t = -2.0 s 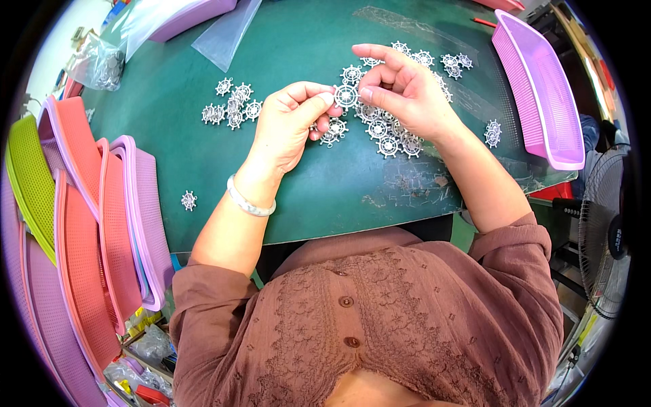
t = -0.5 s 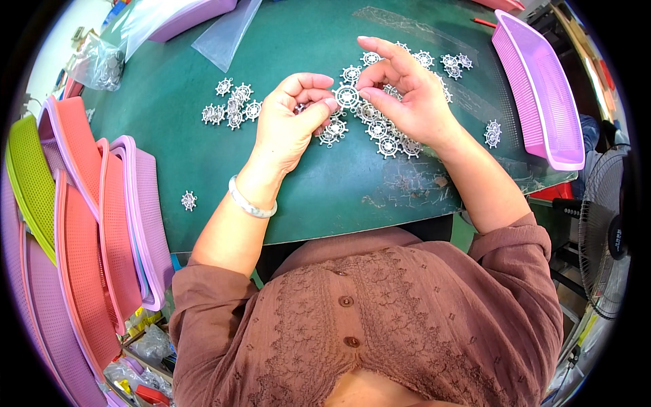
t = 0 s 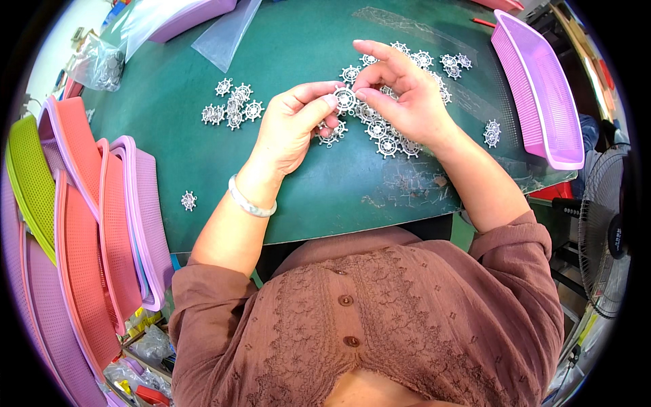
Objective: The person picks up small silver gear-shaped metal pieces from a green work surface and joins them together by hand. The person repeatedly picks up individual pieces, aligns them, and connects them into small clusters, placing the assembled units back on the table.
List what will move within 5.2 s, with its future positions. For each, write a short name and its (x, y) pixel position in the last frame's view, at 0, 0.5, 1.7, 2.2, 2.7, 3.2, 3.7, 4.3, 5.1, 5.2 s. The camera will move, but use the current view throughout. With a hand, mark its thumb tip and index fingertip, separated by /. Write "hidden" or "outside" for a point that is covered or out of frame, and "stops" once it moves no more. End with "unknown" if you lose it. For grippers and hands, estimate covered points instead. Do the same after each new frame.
silver ship-wheel piece: (344, 99) (308, 102) hidden hidden hidden hidden hidden hidden hidden hidden
silver ship-wheel piece: hidden hidden (348, 91) (348, 92) (348, 100) (348, 99) (346, 99) (344, 101) (337, 98) (309, 88)
bunch of silver ship-wheel pieces: (303, 111) (303, 113) hidden hidden hidden hidden hidden (311, 114) (314, 123) (298, 110)
left hand: (333, 99)/(341, 92) (305, 92)/(316, 81) (336, 100)/(339, 106) (336, 101)/(339, 106) (329, 97)/(335, 88) (328, 96)/(334, 85) (328, 96)/(335, 85) (333, 100)/(337, 87) (326, 96)/(333, 88) (299, 81)/(306, 84)
right hand: (362, 94)/(356, 48) (371, 114)/(345, 83) (369, 84)/(357, 56) (369, 91)/(356, 58) (366, 93)/(360, 45) (367, 94)/(359, 46) (364, 92)/(359, 49) (363, 95)/(356, 52) (360, 97)/(352, 55) (355, 112)/(339, 73)

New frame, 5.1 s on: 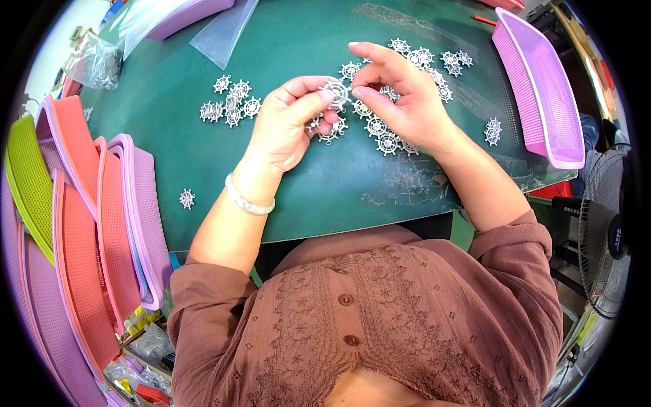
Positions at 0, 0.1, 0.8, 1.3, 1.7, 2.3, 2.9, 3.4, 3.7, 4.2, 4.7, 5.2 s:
silver ship-wheel piece: (337, 95) (308, 84) hidden hidden hidden hidden hidden hidden hidden hidden hidden hidden
silver ship-wheel piece: (337, 125) (337, 125) (344, 107) (341, 96) (344, 93) stops
bunch of silver ship-wheel pieces: (313, 120) (297, 107) hidden hidden hidden hidden hidden (304, 105) stops
left hand: (325, 93)/(333, 85) (298, 78)/(306, 80) (321, 90)/(327, 86) (326, 91)/(331, 94) (326, 92)/(332, 94) (330, 94)/(333, 100) (331, 95)/(332, 103) (332, 97)/(332, 100) (335, 101)/(332, 98) stops
right hand: (360, 94)/(352, 52) (355, 109)/(339, 69) (355, 108)/(342, 66) (361, 91)/(350, 57) (361, 94)/(350, 58) unknown

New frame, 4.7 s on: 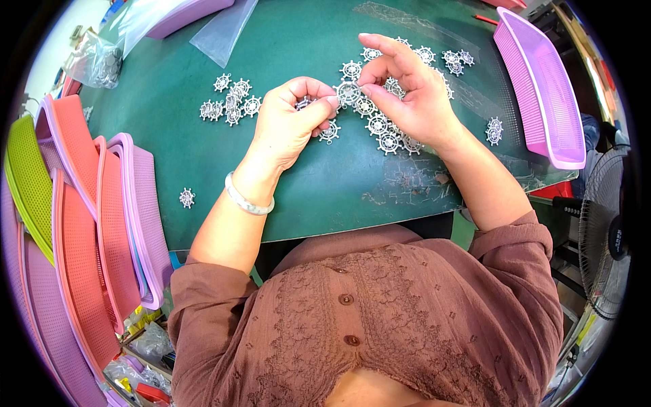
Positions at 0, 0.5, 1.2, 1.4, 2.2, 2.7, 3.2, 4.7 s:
silver ship-wheel piece: (348, 93) (349, 93) (349, 92) (355, 93) (451, 100) (493, 109) stops
bunch of silver ship-wheel pieces: (304, 105) (304, 105) (305, 104) (309, 103) (292, 108) (298, 106) (307, 122) (305, 116)
left hand: (335, 101)/(334, 98) (336, 102)/(335, 99) (335, 98)/(335, 99) (337, 98)/(336, 98) (304, 77)/(308, 77) (307, 77)/(312, 73) (322, 90)/(337, 97) (320, 87)/(322, 90)
right hand: (368, 88)/(363, 42) (369, 89)/(360, 41) (366, 87)/(360, 44) (373, 82)/(367, 42) (455, 93)/(450, 69) (343, 103)/(318, 70) (354, 87)/(342, 36) (354, 81)/(347, 49)

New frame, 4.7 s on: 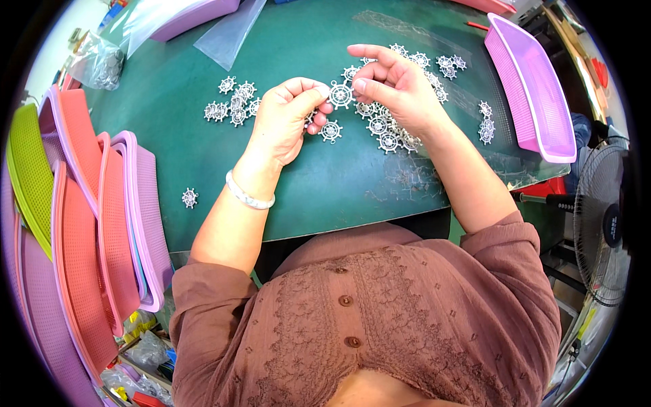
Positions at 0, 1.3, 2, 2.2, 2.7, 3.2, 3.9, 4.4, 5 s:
silver ship-wheel piece: (341, 95) (341, 94) (343, 93) (343, 92) (343, 91) (340, 92) (346, 90) (357, 76) (327, 95)
bunch of silver ship-wheel pieces: (309, 117) (309, 119) (303, 103) (303, 103) (304, 105) (307, 108) (308, 101) (320, 101) (322, 100)
left hand: (324, 89)/(326, 92) (324, 92)/(327, 89) (328, 94)/(328, 83) (327, 93)/(327, 82) (326, 93)/(328, 83) (330, 95)/(333, 87) (331, 92)/(337, 80) (298, 89)/(337, 65) (297, 81)/(330, 68)
right hand: (357, 84)/(349, 54) (359, 89)/(350, 54) (359, 85)/(357, 42) (359, 85)/(357, 42) (359, 83)/(357, 42) (357, 95)/(353, 42) (355, 90)/(348, 52) (366, 76)/(353, 61) (341, 119)/(325, 77)

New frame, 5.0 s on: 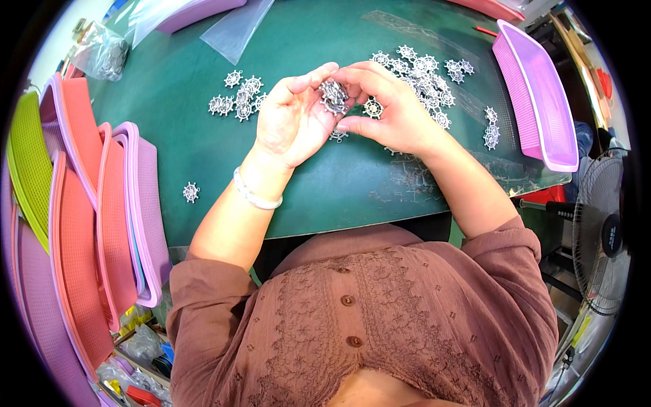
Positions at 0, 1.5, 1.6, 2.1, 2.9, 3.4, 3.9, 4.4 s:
silver ship-wheel piece: (338, 132) (338, 132) (338, 132) (338, 132) (338, 132) (336, 128) (355, 120) (354, 95)
bunch of silver ship-wheel pieces: (333, 98) (348, 83) (349, 82) (352, 79) (333, 91) (281, 83) stops
left hand: (307, 77)/(341, 66) (341, 92)/(325, 49) (341, 93)/(325, 48) (343, 93)/(332, 54) (322, 79)/(332, 79) (278, 77)/(271, 66) (340, 112)/(341, 107) (344, 102)/(350, 109)
right hand: (349, 118)/(335, 75) (363, 94)/(356, 48) (362, 94)/(356, 48) (361, 90)/(353, 58) (363, 83)/(349, 69) (349, 134)/(320, 99) (358, 103)/(344, 66) (371, 76)/(364, 55)

